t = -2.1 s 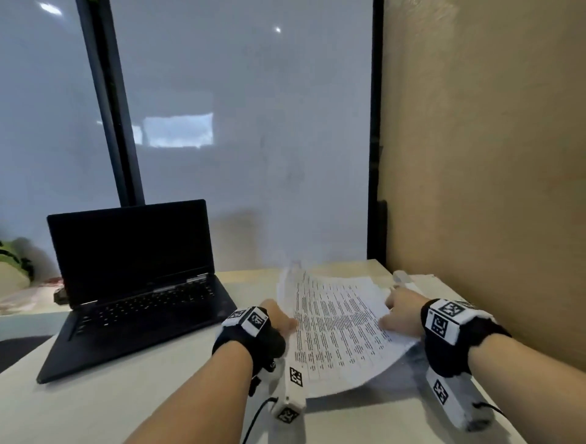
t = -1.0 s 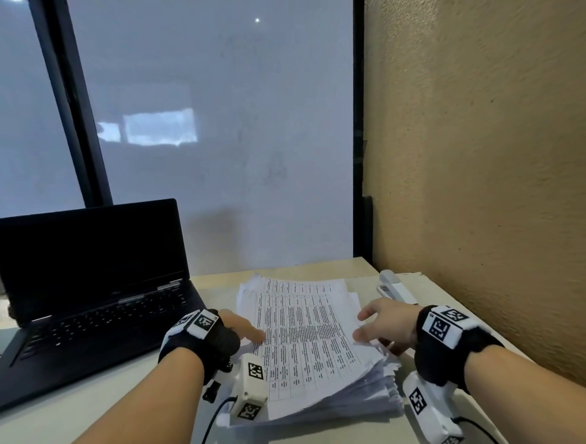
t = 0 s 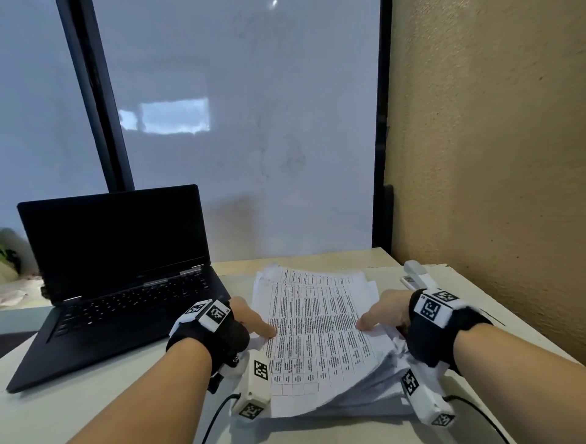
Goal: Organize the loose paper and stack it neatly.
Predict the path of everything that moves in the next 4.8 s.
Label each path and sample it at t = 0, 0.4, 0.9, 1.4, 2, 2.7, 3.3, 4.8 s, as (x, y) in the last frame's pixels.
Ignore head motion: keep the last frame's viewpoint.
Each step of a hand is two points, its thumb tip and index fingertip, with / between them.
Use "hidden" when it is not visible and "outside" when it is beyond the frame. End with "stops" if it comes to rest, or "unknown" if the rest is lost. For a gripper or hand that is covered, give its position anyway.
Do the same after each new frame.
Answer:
thick stack of printed paper: (319, 337) (319, 337) (316, 335) (319, 318) (326, 336) (319, 322) (319, 233) (296, 272)
left hand: (276, 333)/(249, 330) (275, 335)/(247, 331) (278, 339)/(246, 328) (289, 317)/(255, 326) (290, 312)/(259, 323) (276, 301)/(266, 288) (281, 224)/(260, 197) (264, 213)/(239, 171)
right hand: (357, 320)/(375, 326) (360, 315)/(377, 317) (350, 318)/(363, 317) (360, 319)/(354, 282) (362, 323)/(374, 318) (360, 313)/(382, 303) (348, 217)/(363, 191) (329, 202)/(365, 138)

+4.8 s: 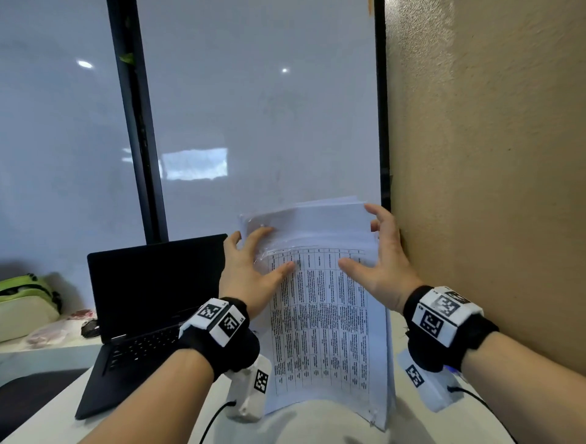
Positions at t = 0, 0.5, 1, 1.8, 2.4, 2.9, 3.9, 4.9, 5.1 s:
thick stack of printed paper: (320, 311) (316, 313) (314, 313) (319, 316) (318, 302) (331, 308) (345, 375) stops
blue staple remover: hidden hidden hidden hidden hidden hidden (450, 359) (451, 377) (445, 373)
left hand: (293, 264)/(274, 232) (288, 263)/(261, 236) (277, 274)/(236, 256) (292, 289)/(255, 254) (285, 294)/(275, 287) (297, 319)/(291, 323) (359, 362)/(349, 357) (378, 368)/(362, 359) (371, 364)/(362, 358)
right hand: (344, 257)/(369, 207) (345, 259)/(364, 230) (345, 276)/(353, 251) (361, 287)/(368, 242) (358, 302)/(359, 265) (386, 337)/(381, 320) (451, 363)/(445, 345) (430, 353)/(445, 355) (426, 347)/(441, 357)

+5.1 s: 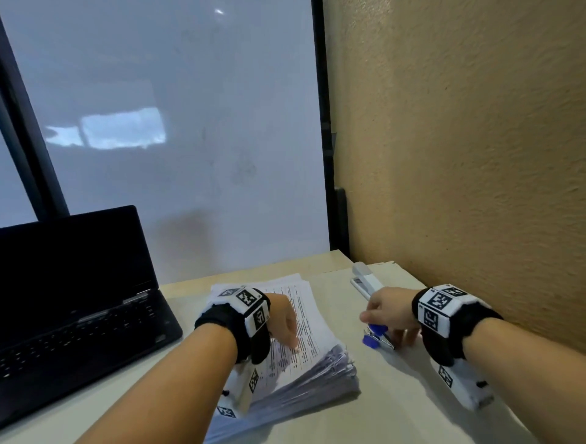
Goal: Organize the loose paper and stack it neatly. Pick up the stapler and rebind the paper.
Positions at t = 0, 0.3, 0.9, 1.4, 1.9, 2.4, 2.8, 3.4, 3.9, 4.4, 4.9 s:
white stapler: (368, 281) (364, 280) (348, 288) (350, 295) (331, 289) (337, 280) (342, 252) (296, 329) (276, 369) stops
thin set of printed sheets: hidden hidden hidden hidden (261, 317) (260, 325) (268, 319) (208, 293) (224, 303) (190, 308) (96, 334)
left hand: (300, 339)/(294, 333) (287, 339)/(287, 332) (272, 338)/(274, 334) (274, 349)/(273, 338) (313, 384)/(300, 363) (296, 363)/(294, 368) (246, 304)/(245, 313) (159, 273)/(165, 285) (209, 296)/(198, 309) (131, 301)/(83, 288) (45, 339)/(17, 334)
right hand: (360, 312)/(375, 319) (364, 298)/(367, 292) (347, 301)/(361, 295) (367, 305)/(368, 291) (342, 290)/(351, 273) (342, 279)/(355, 270) (352, 239)/(350, 252) (305, 275)/(320, 292) (266, 242)/(274, 274) (245, 291)/(229, 268) (149, 346)/(153, 323)

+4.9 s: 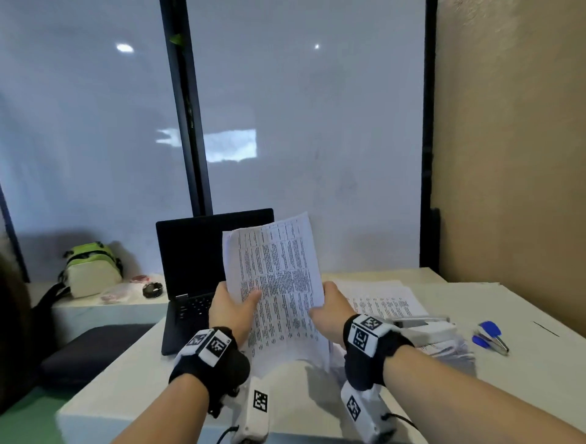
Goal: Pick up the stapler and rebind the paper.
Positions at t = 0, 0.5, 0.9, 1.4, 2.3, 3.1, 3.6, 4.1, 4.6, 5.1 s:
white stapler: (423, 330) (423, 332) (422, 332) (409, 325) (351, 325) (326, 215) (283, 166) (285, 156) (281, 167) (274, 164)
thin set of printed sheets: (277, 291) (296, 275) (325, 264) (320, 282) (270, 288) (282, 292) (295, 287) (302, 287) (304, 286) (317, 282)
left hand: (257, 286)/(242, 281) (269, 250)/(260, 246) (302, 241)/(295, 236) (294, 254)/(289, 251) (243, 262)/(238, 259) (256, 263)/(254, 258) (280, 250)/(278, 244) (286, 247)/(282, 241) (283, 245)/(281, 238) (294, 241)/(289, 230)
right hand: (314, 305)/(312, 290) (350, 289)/(349, 274) (423, 323)/(423, 302) (412, 336)/(422, 323) (341, 334)/(361, 310) (342, 199)/(337, 199) (316, 129)/(307, 142) (322, 122)/(308, 132) (315, 130)/(302, 139) (314, 122)/(295, 145)

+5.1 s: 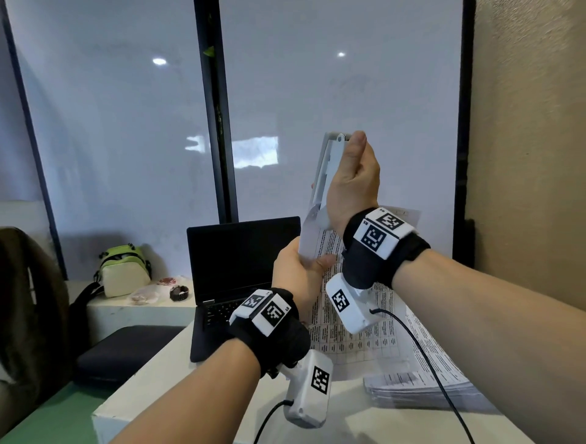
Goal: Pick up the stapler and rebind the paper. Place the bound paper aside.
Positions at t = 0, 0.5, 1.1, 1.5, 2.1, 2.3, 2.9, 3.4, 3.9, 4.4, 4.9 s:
white stapler: (328, 179) (326, 180) (343, 206) (395, 297) (470, 320) (482, 320) (465, 311) (487, 325) (489, 323) (493, 295) (443, 305)
thin set of printed sheets: (353, 298) (354, 299) (318, 322) (294, 349) (277, 339) stops
thin set of printed sheets: hidden hidden hidden (408, 348) (408, 348) (408, 348) (414, 361) (410, 343) (413, 338) (414, 335) (401, 332)
left hand: (330, 253)/(324, 242) (333, 259)/(329, 252) (278, 291)/(270, 291) (320, 357)/(313, 333) (414, 371)/(390, 358) (420, 366)/(396, 353) (432, 344)/(417, 329) (450, 376)/(440, 366) (435, 345)/(435, 355) (405, 300)/(405, 307) (381, 288)/(384, 295)
right hand: (357, 133)/(336, 155) (354, 134)/(336, 161) (367, 168)/(353, 178) (375, 279)/(388, 276) (447, 303)/(460, 287) (458, 302)/(469, 288) (447, 300)/(451, 295) (470, 311)/(468, 294) (473, 310)/(472, 296) (455, 278)/(463, 271) (436, 326)/(435, 303)

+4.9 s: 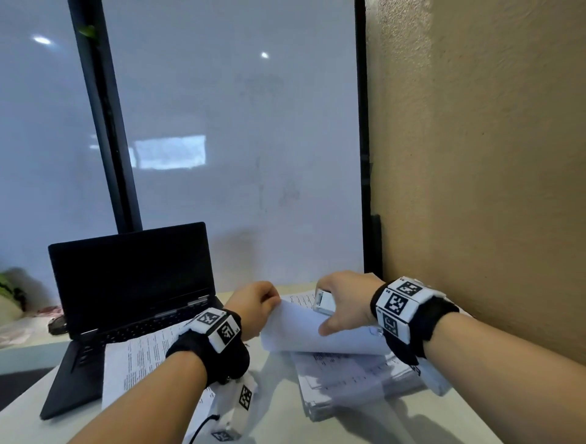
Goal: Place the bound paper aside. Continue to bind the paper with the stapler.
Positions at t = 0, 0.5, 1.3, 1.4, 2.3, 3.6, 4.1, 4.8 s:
white stapler: (330, 304) (328, 300) (267, 333) (271, 342) (286, 306) (300, 315) (301, 313) (303, 253)
thin set of printed sheets: (316, 330) (322, 322) (250, 324) (252, 328) (248, 275) (251, 305) (250, 308) (259, 306)
left hand: (275, 294)/(278, 301) (249, 395)/(249, 366) (209, 299)/(238, 333) (215, 330)/(229, 331) (202, 296)/(193, 289) (189, 246)/(181, 242) (189, 257)/(161, 243) (194, 293)/(203, 281)
right hand: (322, 327)/(324, 303) (327, 308)/(323, 301) (268, 342)/(260, 331) (271, 352)/(264, 338) (254, 288)/(260, 274) (269, 297)/(276, 283) (270, 293)/(276, 284) (275, 226)/(291, 219)

